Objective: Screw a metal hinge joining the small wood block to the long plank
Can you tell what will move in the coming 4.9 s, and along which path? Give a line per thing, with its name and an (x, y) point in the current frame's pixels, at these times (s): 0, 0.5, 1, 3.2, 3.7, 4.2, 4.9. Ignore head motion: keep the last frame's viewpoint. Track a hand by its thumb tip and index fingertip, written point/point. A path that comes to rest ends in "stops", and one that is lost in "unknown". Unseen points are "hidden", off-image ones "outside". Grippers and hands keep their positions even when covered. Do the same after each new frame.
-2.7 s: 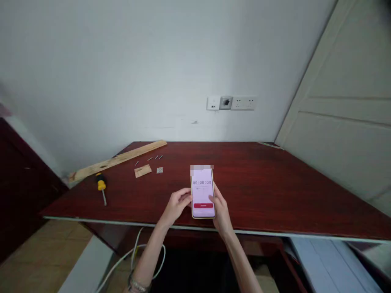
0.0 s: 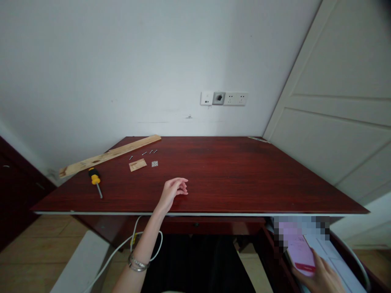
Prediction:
smartphone with pink screen: (299, 251) (293, 247) (295, 261) hidden hidden hidden hidden
long wooden plank: (112, 154) (112, 154) (112, 154) (120, 154) (122, 146) (159, 134) (200, 151)
left hand: (184, 180)/(188, 182) (185, 155)/(188, 157) (169, 136)/(172, 135) unknown
right hand: (296, 262)/(305, 249) (293, 258)/(299, 248) (264, 198)/(263, 197) (141, 147)/(141, 146) (152, 143)/(147, 138) (176, 140)/(173, 132) (207, 175)/(206, 153)

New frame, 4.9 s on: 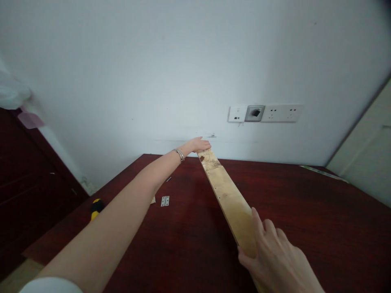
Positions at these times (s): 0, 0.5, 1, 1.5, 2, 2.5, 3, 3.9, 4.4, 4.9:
long wooden plank: (231, 203) (239, 215) (238, 212) (238, 212) (240, 213) (241, 214) (235, 231) stops
left hand: (199, 150)/(208, 150) (225, 158)/(230, 162) (226, 162)/(232, 166) (227, 164)/(232, 167) (227, 164)/(232, 167) (226, 164)/(233, 167) (196, 154)/(204, 152) (136, 215)/(142, 195) (139, 213)/(144, 198) (146, 204)/(152, 190)
right hand: (243, 247)/(242, 206) (241, 248)/(251, 227) (238, 246)/(246, 227) (237, 243)/(247, 226) (238, 246)/(249, 227) (237, 246)/(249, 226) (236, 212)/(234, 194) (153, 209)/(153, 189) (153, 208)/(152, 191) (162, 200)/(161, 183)

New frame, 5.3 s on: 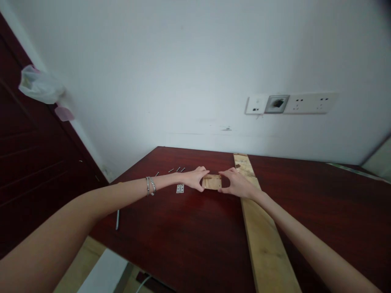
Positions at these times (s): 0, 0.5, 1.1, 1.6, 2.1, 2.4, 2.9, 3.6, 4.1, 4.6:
long wooden plank: (260, 221) (260, 221) (260, 221) (269, 227) (261, 213) stops
small wood block: (212, 182) (225, 189) (228, 190) stops
left hand: (202, 191)/(210, 174) (213, 198)/(222, 186) (216, 198)/(223, 187) (217, 198)/(224, 187) (217, 198)/(225, 187) (218, 198)/(225, 186) (218, 197)/(225, 184) (218, 198)/(225, 185) (204, 172)/(207, 164) (159, 186)/(162, 181)
right hand: (219, 190)/(218, 173) (231, 199)/(231, 180) (253, 187)/(253, 178) (249, 190)/(249, 181) (248, 190)/(248, 180) (248, 192)/(247, 181) (248, 192)/(248, 181) (248, 192)/(247, 181) (246, 180)/(246, 170) (183, 194)/(184, 179)

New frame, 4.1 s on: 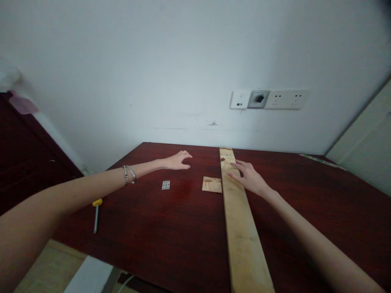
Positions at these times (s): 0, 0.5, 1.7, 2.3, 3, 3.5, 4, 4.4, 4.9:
metal hinge: (166, 186) (166, 186) (171, 176) (219, 150) (223, 154) (221, 154) (221, 157) (224, 154) (221, 148)
left hand: (189, 167)/(192, 159) (142, 184)/(146, 179) (158, 159)/(162, 157) (213, 139)/(217, 142) (220, 154)/(220, 155) (220, 155)/(218, 156) (221, 158)/(219, 159) (223, 153)/(224, 154) (226, 150)/(227, 151)
right hand: (228, 174)/(229, 164) (168, 191)/(170, 176) (171, 182)/(170, 174) (219, 160)/(215, 145) (224, 161)/(220, 147) (224, 160)/(223, 143) (225, 159)/(225, 161) (228, 155)/(225, 156) (223, 157)/(220, 155)

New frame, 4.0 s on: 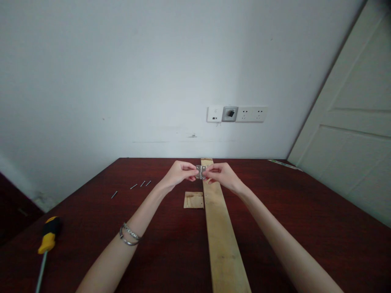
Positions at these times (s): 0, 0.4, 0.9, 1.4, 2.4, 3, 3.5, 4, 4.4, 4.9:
metal hinge: (200, 172) (203, 168) (200, 163) (202, 170) (206, 171) (206, 168) (208, 169) (206, 172) (205, 174) (205, 179)
left hand: (200, 173)/(199, 174) (202, 168)/(203, 168) (204, 165)/(205, 165) (204, 166)/(206, 170) (210, 176)/(212, 169) (208, 174)/(211, 168) (206, 180)/(203, 160) (204, 180)/(206, 164) (203, 182)/(207, 168) (203, 186)/(209, 173)
right hand: (203, 174)/(204, 176) (206, 169)/(205, 170) (201, 172)/(199, 170) (207, 166)/(205, 166) (205, 165)/(206, 168) (209, 163)/(208, 165) (209, 163)/(208, 167) (207, 166)/(206, 169) (207, 172)/(205, 167) (205, 187)/(203, 173)

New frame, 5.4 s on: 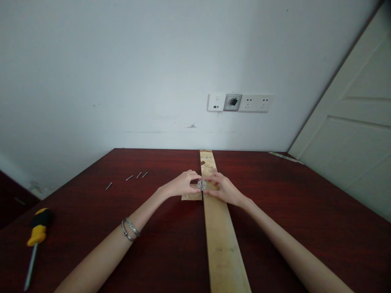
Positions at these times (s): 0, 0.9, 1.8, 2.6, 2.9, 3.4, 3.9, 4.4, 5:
left hand: (200, 191)/(204, 183) (202, 199)/(202, 192) stops
right hand: (205, 192)/(203, 181) (206, 197)/(202, 189) stops

